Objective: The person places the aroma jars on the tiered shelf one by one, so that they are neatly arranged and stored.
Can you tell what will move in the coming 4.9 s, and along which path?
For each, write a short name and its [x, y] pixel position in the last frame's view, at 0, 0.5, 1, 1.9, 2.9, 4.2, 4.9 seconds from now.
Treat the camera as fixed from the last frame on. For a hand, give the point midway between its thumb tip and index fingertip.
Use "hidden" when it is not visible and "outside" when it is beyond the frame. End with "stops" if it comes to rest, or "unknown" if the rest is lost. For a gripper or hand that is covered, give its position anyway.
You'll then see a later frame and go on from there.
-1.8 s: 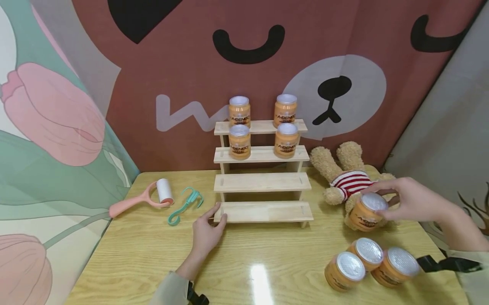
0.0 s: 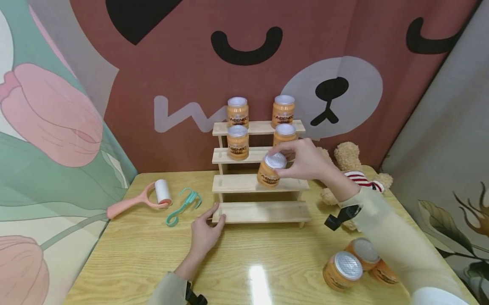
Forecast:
orange aroma jar with silver lid: [271, 170] [249, 166] [241, 169] stops
right hand: [274, 164] [251, 162] [241, 165] [242, 166] [284, 157] [365, 199] [386, 232]

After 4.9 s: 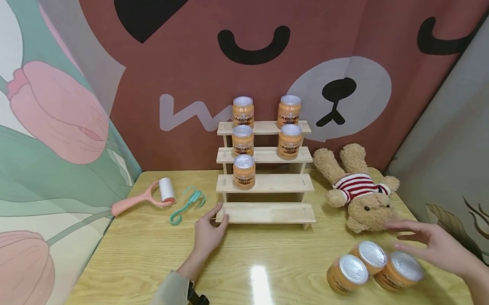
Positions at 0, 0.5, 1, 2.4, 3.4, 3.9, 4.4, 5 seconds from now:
orange aroma jar with silver lid: [400, 271] [397, 269] [399, 263] [345, 187] [306, 173] [298, 172] [294, 172] [292, 171]
right hand: [393, 236] [399, 260] [403, 255] [352, 181] [308, 167] [300, 164] stops

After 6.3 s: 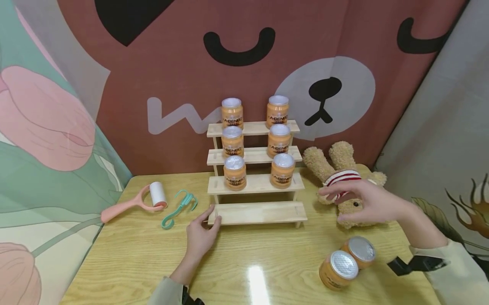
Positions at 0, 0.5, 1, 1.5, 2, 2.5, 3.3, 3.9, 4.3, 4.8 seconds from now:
orange aroma jar with silver lid: [338, 270] [338, 270] [338, 270] [337, 269] [320, 236] [290, 208] [249, 197] [239, 203] stops
right hand: [330, 207] [332, 249] [334, 264] [338, 270] [320, 234] [292, 203] [248, 193] [236, 200] stops

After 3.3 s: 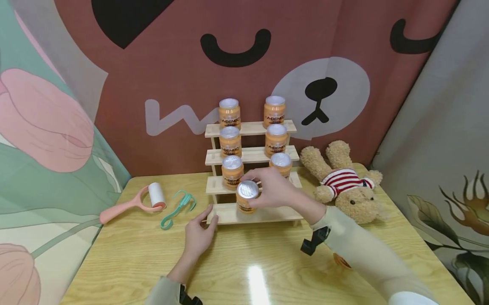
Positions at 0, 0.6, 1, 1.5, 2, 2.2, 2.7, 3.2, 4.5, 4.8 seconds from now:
orange aroma jar with silver lid: [247, 197] [237, 202] stops
orange aroma jar with silver lid: [343, 260] [343, 260] [343, 260] [343, 260] [343, 260] [343, 260] [343, 260] [343, 260] [343, 260] [348, 247]
right hand: [246, 192] [234, 199] [233, 200] [233, 201] [246, 193] [261, 186] [299, 185] [321, 194] [352, 241] [353, 247]

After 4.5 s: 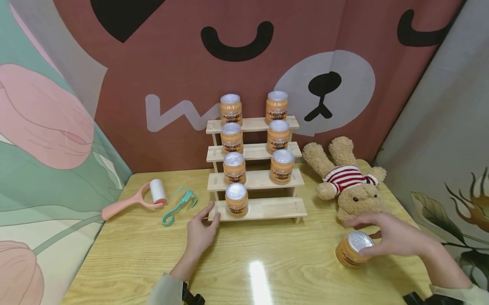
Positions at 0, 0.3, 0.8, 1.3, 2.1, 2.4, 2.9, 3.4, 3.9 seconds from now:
orange aroma jar with silver lid: [355, 249] [355, 249] [345, 237] [329, 208] [296, 192] [290, 194] [285, 196] [284, 197] hidden
right hand: [355, 240] [356, 246] [347, 235] [333, 205] [301, 187] [294, 190] [289, 192] [287, 194] unknown

